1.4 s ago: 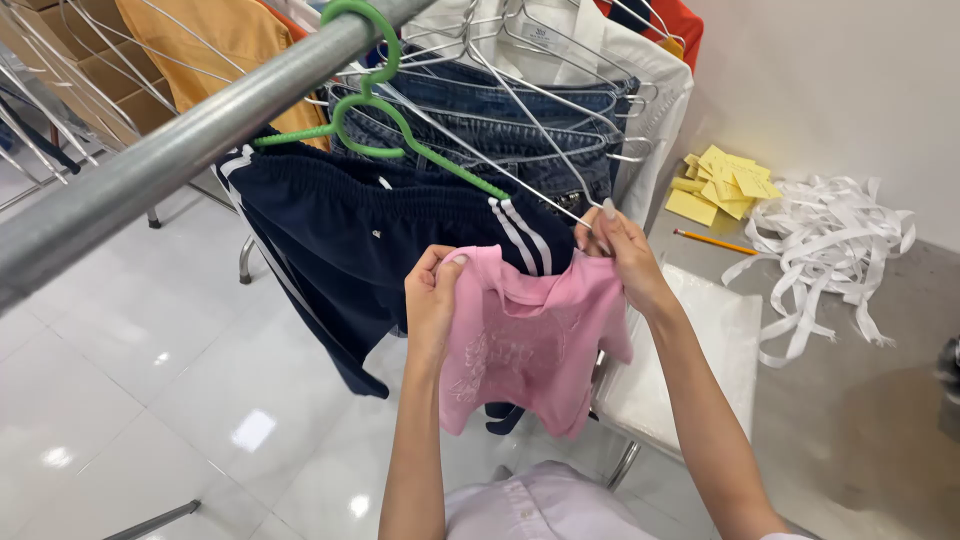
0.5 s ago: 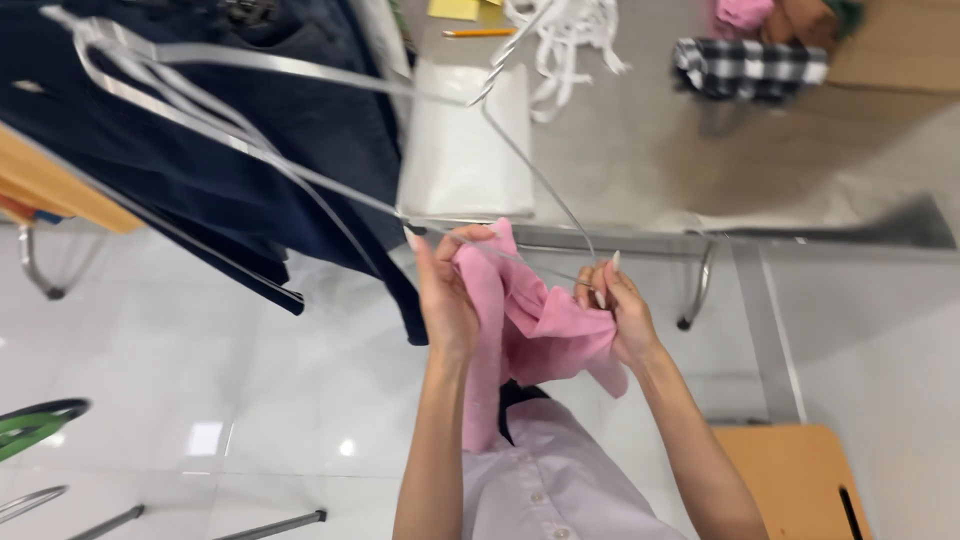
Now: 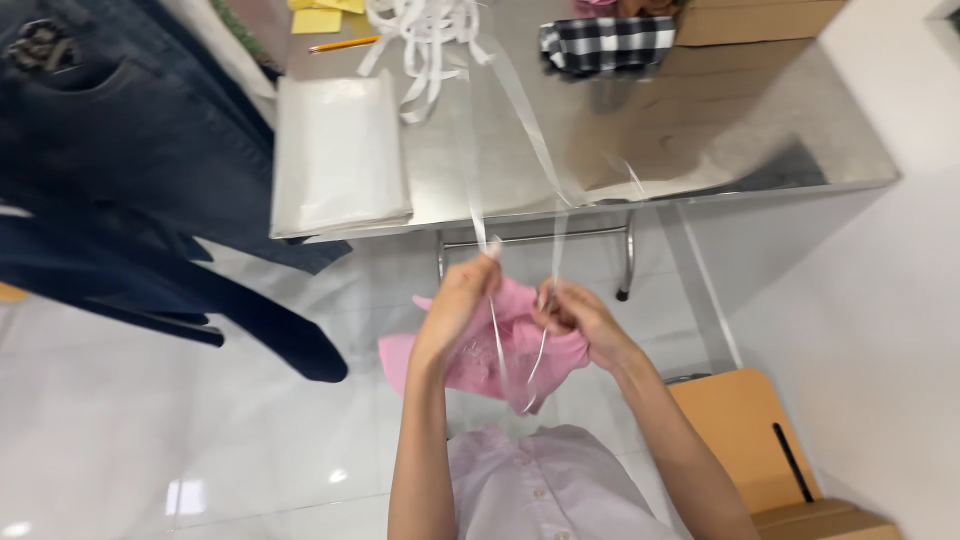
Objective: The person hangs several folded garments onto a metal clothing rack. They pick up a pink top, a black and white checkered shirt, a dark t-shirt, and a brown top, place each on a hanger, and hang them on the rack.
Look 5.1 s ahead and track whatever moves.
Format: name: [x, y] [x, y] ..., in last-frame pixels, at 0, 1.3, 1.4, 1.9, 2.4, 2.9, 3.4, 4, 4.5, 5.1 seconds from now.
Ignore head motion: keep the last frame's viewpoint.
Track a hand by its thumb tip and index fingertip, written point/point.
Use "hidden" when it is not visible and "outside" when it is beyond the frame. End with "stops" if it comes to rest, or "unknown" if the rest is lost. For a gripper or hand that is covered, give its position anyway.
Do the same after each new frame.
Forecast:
pink t-shirt: [498, 348] [644, 350] [647, 346] [623, 338] [669, 350] [675, 365] [580, 344] [431, 313] [366, 301] [191, 281]
silver wire hanger: [518, 225] [872, 209] [869, 211] [773, 316] [764, 332] [747, 298] [588, 286] [430, 247] [352, 243] [51, 174]
left hand: [494, 253]/[493, 294] [602, 318]/[597, 322] [609, 326]/[604, 333] [556, 287]/[560, 293] [581, 300]/[576, 304] [576, 308]/[566, 307] [518, 314]/[496, 316] [344, 291]/[335, 299] [233, 291]/[239, 309] outside
right hand: [556, 287]/[542, 301] [856, 257]/[820, 272] [858, 252]/[823, 266] [727, 308]/[744, 336] [750, 336]/[749, 358] [734, 300]/[751, 320] [678, 308]/[649, 280] [535, 201]/[525, 207] [490, 218]/[476, 194] [234, 195]/[253, 211]

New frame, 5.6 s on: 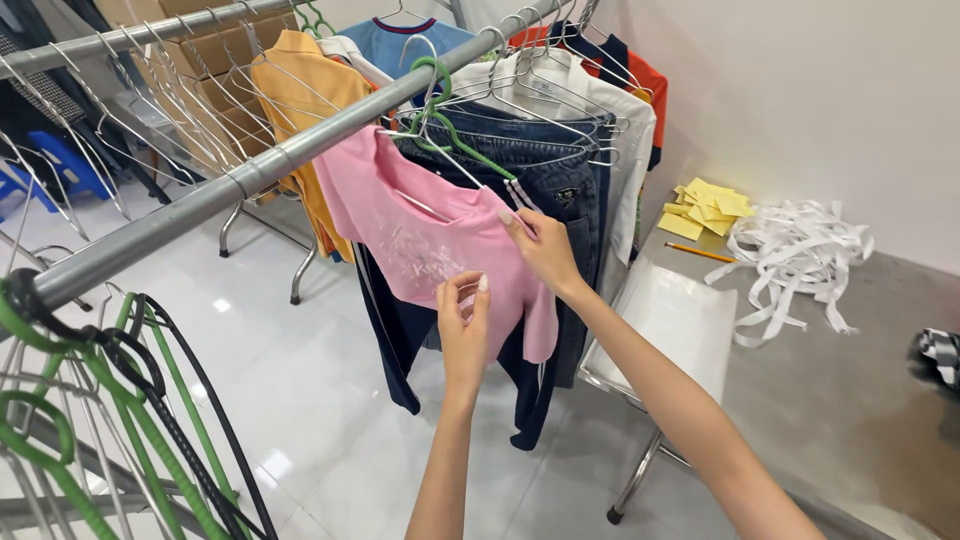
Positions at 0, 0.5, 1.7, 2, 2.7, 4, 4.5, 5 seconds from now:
pink t-shirt: [435, 247] [607, 320] stops
black and white checkered pants: [939, 357] [939, 357] [939, 357] [939, 357] [939, 357] [939, 357] outside [952, 439]
left hand: [486, 282]/[482, 277] [468, 208]/[433, 199] [491, 154]/[436, 134] [509, 196]/[484, 182] [830, 384]/[825, 387] outside [934, 414]/[918, 393] [955, 441]/[916, 431]
right hand: [509, 218]/[510, 234] [521, 191]/[525, 156] [578, 161]/[576, 149] [665, 202]/[657, 199] outside outside outside outside

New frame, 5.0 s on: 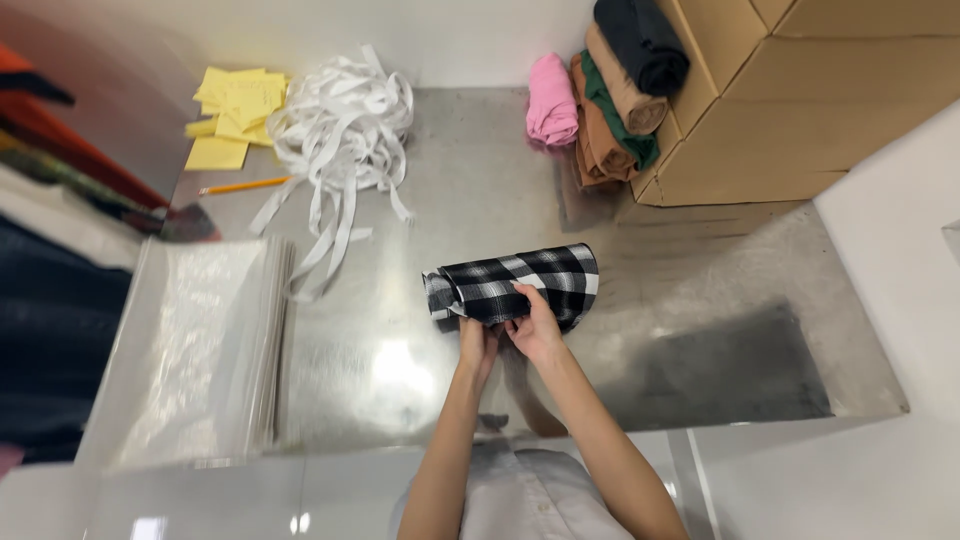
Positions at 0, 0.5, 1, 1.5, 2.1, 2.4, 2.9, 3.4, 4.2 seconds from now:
black and white checkered pants: [510, 287] [499, 395] [531, 406] [495, 390] [508, 389] [588, 385] [604, 394] [623, 392] [588, 402]
left hand: [496, 302]/[482, 297] [449, 379]/[425, 372] [503, 384]/[443, 357] [392, 394]/[365, 385] [399, 391]/[367, 360] [453, 378]/[436, 355] [456, 394]/[437, 375] [487, 413]/[471, 378] [385, 405]/[358, 387]
right hand: [511, 280]/[520, 291] [570, 324]/[559, 318] [596, 356]/[595, 349] [588, 362]/[600, 334] [553, 378]/[553, 352] [680, 368]/[672, 342] [596, 387]/[590, 362] [586, 364]/[583, 349] [591, 391]/[585, 366]

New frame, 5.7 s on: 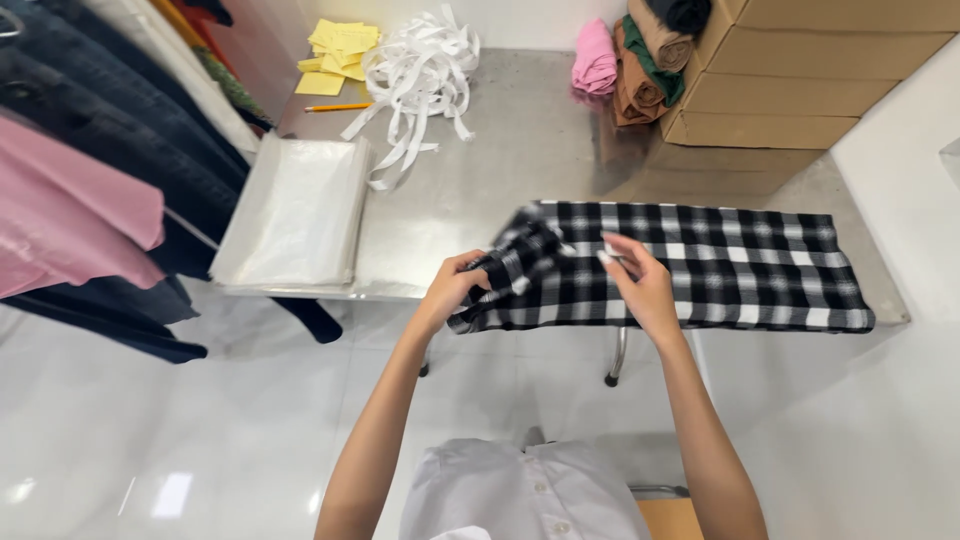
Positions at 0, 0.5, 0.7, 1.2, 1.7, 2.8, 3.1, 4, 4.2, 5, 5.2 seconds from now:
black and white checkered pants: [660, 270] [528, 407] [420, 497] [287, 516] [258, 509] outside outside outside outside outside outside
left hand: [490, 285]/[499, 269] [328, 447]/[355, 424] [270, 495]/[296, 470] [229, 506]/[191, 497] outside/[232, 470] outside outside outside outside outside outside
right hand: [601, 258]/[604, 235] [379, 454]/[376, 409] [343, 502]/[339, 449] [326, 474]/[347, 444] [283, 495]/[289, 453] [346, 459]/[342, 445] [265, 476]/[255, 467] [73, 392]/[95, 415] [9, 417]/[29, 441] outside outside/[15, 440]

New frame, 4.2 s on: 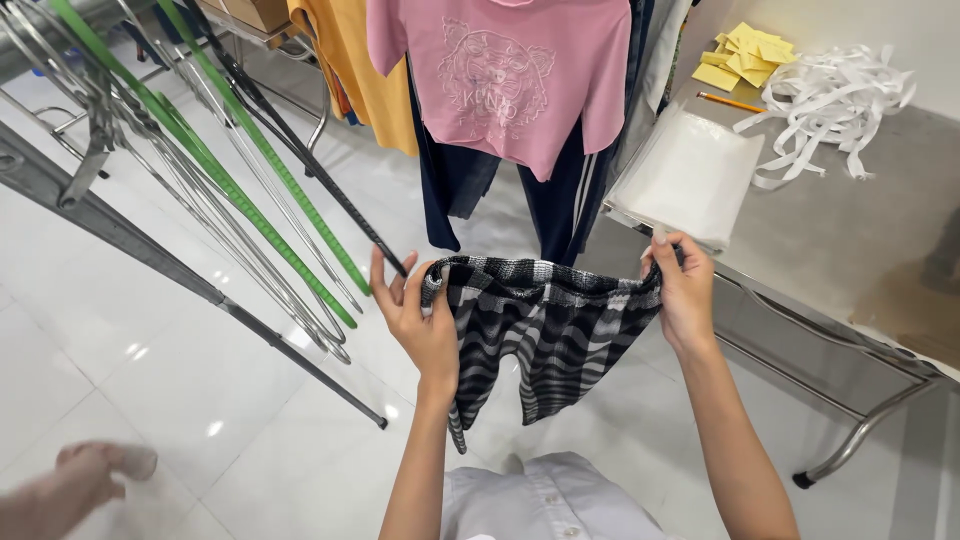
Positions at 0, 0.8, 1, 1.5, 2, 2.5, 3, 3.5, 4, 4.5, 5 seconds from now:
black and white checkered pants: [540, 322] [538, 293] [550, 300] [544, 313] [533, 302] [538, 294] [553, 299] [580, 334] [642, 379] [694, 404] [682, 429]
green plastic hanger: [262, 158] [262, 158] [262, 158] [262, 158] [274, 125] [269, 114] [308, 100] [370, 138] [585, 165] [796, 271] [949, 340]
black plastic hanger: [293, 150] [301, 139] [309, 148] [319, 136] stops
left hand: [443, 270]/[436, 266] [472, 210]/[468, 212] [489, 255]/[481, 244] [457, 273]/[471, 250] [450, 222]/[448, 220] [454, 199]/[457, 196] [490, 217]/[489, 211] [563, 269]/[566, 267] [606, 338]/[626, 336] [613, 384]/[626, 385] [608, 351]/[608, 346]
right hand: [656, 230]/[651, 251] [639, 221]/[637, 243] [629, 223]/[628, 246] [623, 220]/[622, 243] [627, 219]/[625, 244] [635, 218]/[633, 239] [644, 222]/[643, 245] [637, 247]/[634, 271] [696, 254]/[664, 263] [852, 299]/[783, 267] [925, 356]/[884, 320]

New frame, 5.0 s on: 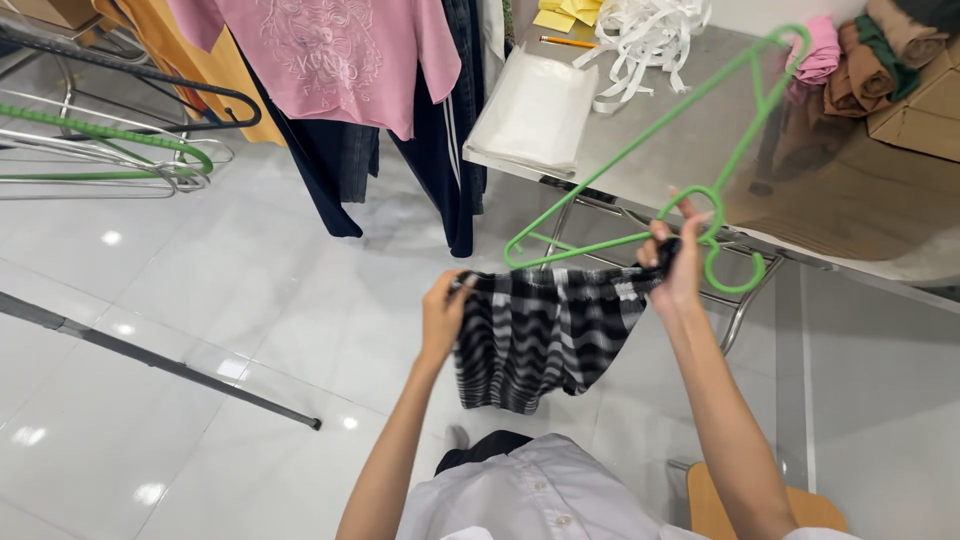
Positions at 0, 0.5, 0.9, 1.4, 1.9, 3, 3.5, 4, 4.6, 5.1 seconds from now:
black and white checkered pants: [543, 330] [528, 331] [515, 327] [471, 338] [469, 337] [495, 330] [496, 333] [504, 330] [522, 335] [565, 341]
green plastic hanger: [682, 180] [698, 174] [680, 178] [574, 266] [610, 220] [595, 235] [603, 235] [632, 234] [584, 282] [595, 285]
left hand: [471, 278]/[471, 274] [476, 283]/[486, 271] [458, 280]/[464, 267] [453, 258]/[455, 253] [474, 262]/[478, 257] [500, 259]/[504, 256] [499, 254]/[504, 253] [513, 255]/[516, 254] [442, 260]/[440, 247] [481, 281]/[486, 268]
right hand: [705, 213]/[678, 193] [722, 222]/[695, 198] [699, 223]/[663, 214] [595, 274]/[592, 287] [620, 243]/[597, 260] [620, 249]/[602, 262] [625, 250]/[605, 270] [637, 252]/[612, 270] [602, 284]/[603, 299] [604, 282]/[612, 296]

